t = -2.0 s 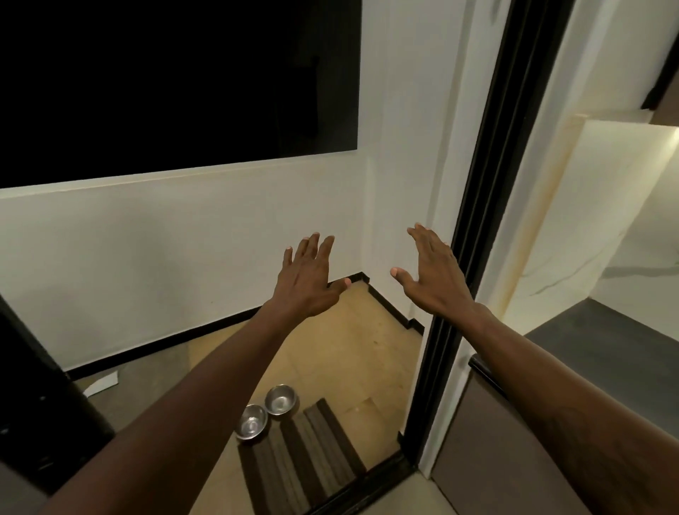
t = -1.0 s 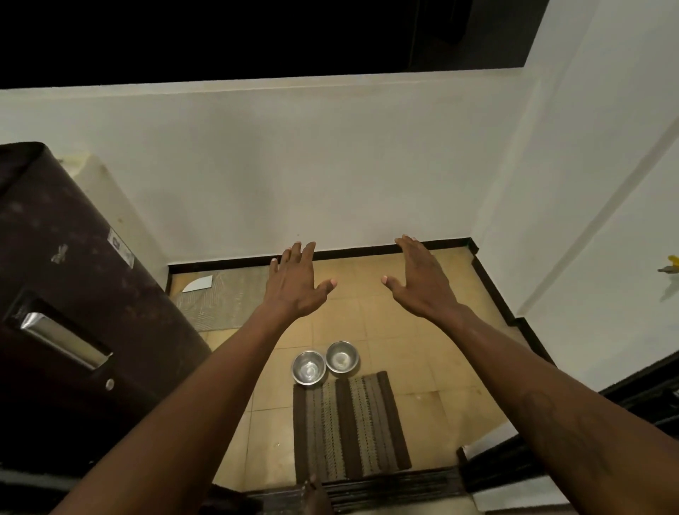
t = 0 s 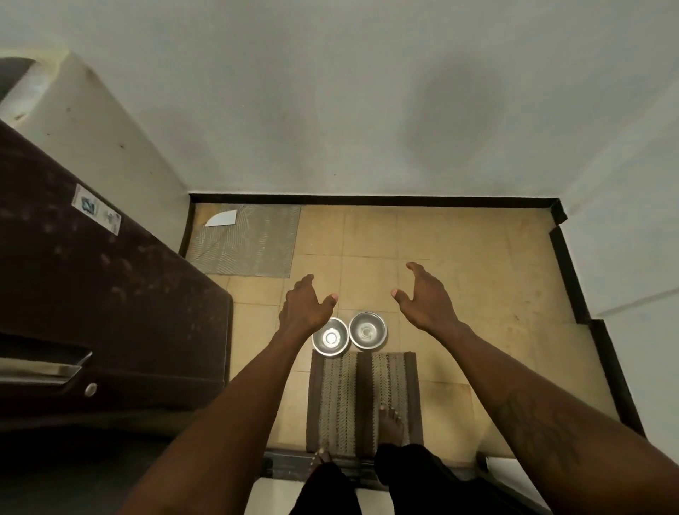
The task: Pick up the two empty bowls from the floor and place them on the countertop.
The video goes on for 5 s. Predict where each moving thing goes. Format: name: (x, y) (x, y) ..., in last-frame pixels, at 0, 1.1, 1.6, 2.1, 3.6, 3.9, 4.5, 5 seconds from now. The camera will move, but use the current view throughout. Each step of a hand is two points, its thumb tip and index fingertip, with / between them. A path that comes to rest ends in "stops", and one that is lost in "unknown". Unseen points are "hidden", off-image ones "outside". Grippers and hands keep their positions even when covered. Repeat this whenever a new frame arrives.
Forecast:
steel bowl: (331, 337) (331, 336) (331, 327) (333, 315) (377, 435) (396, 490) outside outside
steel bowl: (367, 330) (367, 331) (368, 329) (380, 315) (480, 439) outside outside hidden
left hand: (336, 294)/(309, 275) (328, 347)/(322, 354) (331, 346)/(329, 341) (328, 335)/(325, 331) (358, 474)/(353, 460) outside/(362, 504) outside outside
right hand: (392, 291)/(408, 266) (379, 331)/(386, 334) (379, 336)/(381, 336) (393, 331)/(392, 327) (516, 508)/(510, 481) outside outside unknown

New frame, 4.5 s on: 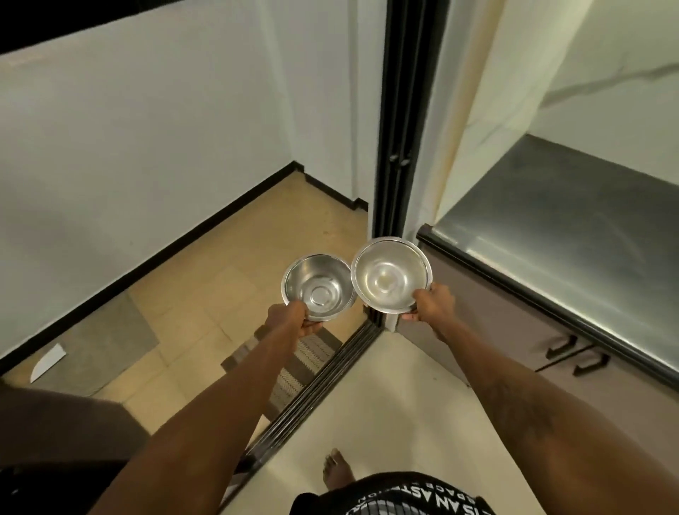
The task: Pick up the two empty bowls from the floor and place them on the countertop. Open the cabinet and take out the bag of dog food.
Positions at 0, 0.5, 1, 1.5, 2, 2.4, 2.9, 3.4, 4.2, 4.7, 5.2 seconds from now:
steel bowl: (318, 288) (439, 274) (585, 260) (648, 244) (665, 244) (664, 249) (663, 248) (675, 247) outside stops
steel bowl: (392, 275) (512, 272) (660, 282) outside outside outside outside outside outside stops
left hand: (305, 317)/(306, 312) (420, 306)/(417, 296) (544, 283)/(539, 278) (604, 261)/(600, 258) (619, 259)/(613, 257) (622, 265)/(614, 262) (628, 257)/(610, 262) (641, 254)/(609, 241) outside outside outside
right hand: (421, 299)/(417, 292) (575, 311)/(563, 305) outside outside outside outside outside outside outside outside outside

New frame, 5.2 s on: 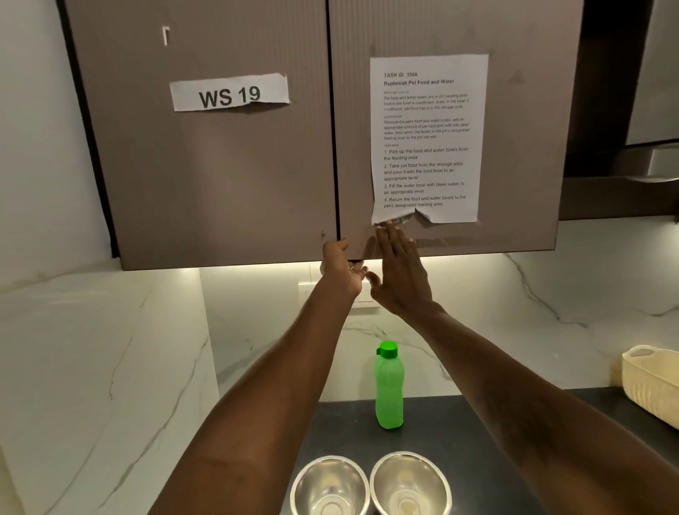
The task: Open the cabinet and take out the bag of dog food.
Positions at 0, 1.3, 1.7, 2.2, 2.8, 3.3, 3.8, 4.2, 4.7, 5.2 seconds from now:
brown cabinet door with instruction sheet: (454, 122) (466, 129) (497, 125) (587, 91) outside outside (601, 145) stops
left hand: (352, 245)/(352, 249) (376, 280)/(372, 288) (432, 301)/(430, 310) (628, 332)/(621, 314) outside outside/(671, 272) (514, 301)/(455, 257) (436, 243)/(385, 224) (411, 208)/(372, 196) (395, 206)/(357, 203)
right hand: (371, 276)/(384, 229) (413, 286)/(437, 242) (457, 297)/(492, 248) (608, 309)/(641, 265) outside outside (556, 286)/(568, 272) (454, 245)/(472, 236) (416, 203)/(440, 194) (395, 201)/(406, 197)

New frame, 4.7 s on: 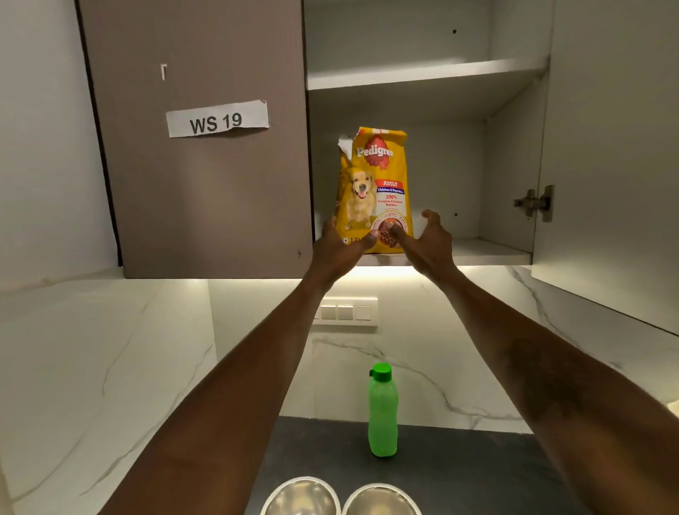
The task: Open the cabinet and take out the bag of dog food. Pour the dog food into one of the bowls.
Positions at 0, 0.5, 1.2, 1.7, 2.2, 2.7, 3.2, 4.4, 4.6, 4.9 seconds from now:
steel bowl: (301, 502) (301, 502) (301, 502) (301, 502) (301, 502) (301, 502) outside (319, 469) (325, 470) (329, 469)
yellow Pedigree dog food bag: (373, 191) (374, 192) (387, 190) (363, 321) (358, 372) (365, 393) (368, 411) (372, 427) (376, 424) (377, 419)
left hand: (377, 230)/(346, 216) (371, 227)/(339, 222) (372, 247)/(354, 226) (340, 371)/(325, 324) (330, 423)/(319, 381) (290, 480)/(270, 469) outside (294, 475)/(295, 463) (300, 474)/(301, 466) (303, 472)/(304, 465)
right hand: (389, 224)/(422, 214) (373, 221)/(393, 216) (384, 232)/(391, 211) (354, 359)/(364, 315) (346, 398)/(358, 378) (359, 417)/(368, 396) (367, 437)/(375, 413) (378, 433)/(372, 399) stops

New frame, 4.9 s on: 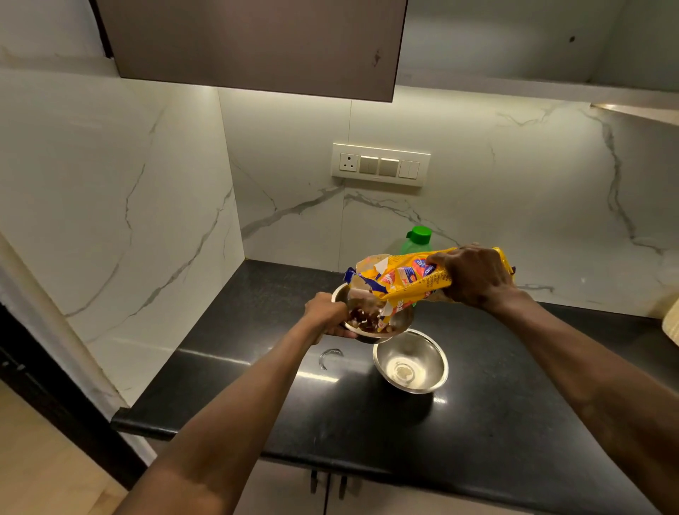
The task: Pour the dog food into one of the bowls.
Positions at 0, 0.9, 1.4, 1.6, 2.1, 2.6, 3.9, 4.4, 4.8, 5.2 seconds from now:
steel bowl: (371, 314) (374, 313) (377, 311) (378, 310) (378, 310) (383, 312) (395, 313) (397, 310) (396, 303) (389, 315)
yellow Pedigree dog food bag: (426, 277) (428, 271) (431, 266) (431, 265) (433, 265) (433, 268) (441, 263) (449, 264) (458, 268) (468, 270)
left hand: (347, 315)/(347, 310) (347, 312)/(348, 307) (350, 308)/(350, 306) (351, 309)/(352, 306) (349, 308)/(351, 305) (356, 305)/(357, 303) (373, 299)/(372, 303) (372, 298)/(371, 303) (361, 308)/(365, 299) (353, 326)/(359, 315)
right hand: (430, 292)/(430, 257) (441, 281)/(437, 256) (441, 279)/(439, 251) (443, 278)/(441, 250) (445, 276)/(441, 251) (450, 271)/(442, 251) (454, 262)/(447, 242) (459, 268)/(461, 246) (473, 271)/(479, 263) (472, 285)/(481, 272)

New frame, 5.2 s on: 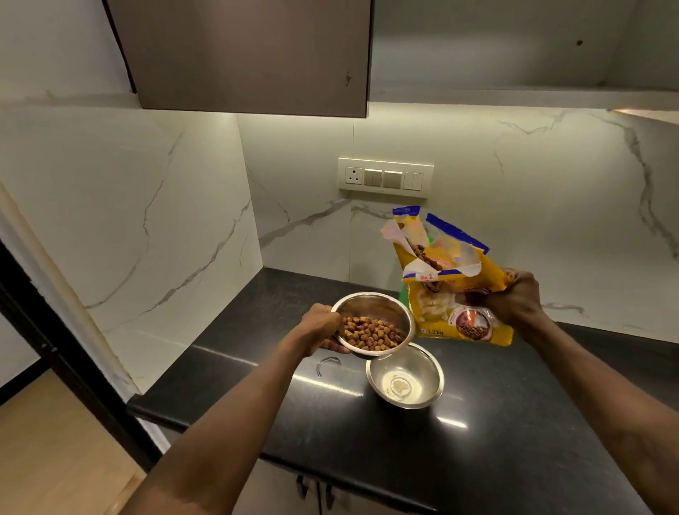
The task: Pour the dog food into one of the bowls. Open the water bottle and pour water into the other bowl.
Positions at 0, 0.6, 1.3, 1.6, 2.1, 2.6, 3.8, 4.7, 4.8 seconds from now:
steel bowl: (372, 325) (335, 352) (332, 356) (333, 363) stops
yellow Pedigree dog food bag: (452, 282) (436, 267) (417, 270) (402, 268) (390, 261) (374, 267) (373, 275) stops
green plastic water bottle: (404, 294) (404, 294) (404, 294) (404, 294) (404, 294) (404, 294) (414, 277) (438, 306) (439, 307)
left hand: (339, 333)/(346, 323) (301, 354)/(309, 351) (315, 344)/(303, 329) (373, 255)/(371, 250) (367, 230)/(375, 242) (355, 244)/(357, 252) (367, 238)/(370, 230) (457, 281)/(452, 270) (457, 283)/(453, 274)
right hand: (460, 299)/(472, 286) (436, 284)/(445, 267) (419, 283)/(430, 267) (410, 280)/(417, 266) (409, 239)/(410, 250) (397, 245)/(404, 255) (413, 262)/(425, 243) (427, 310)/(451, 285) (423, 311)/(447, 294)

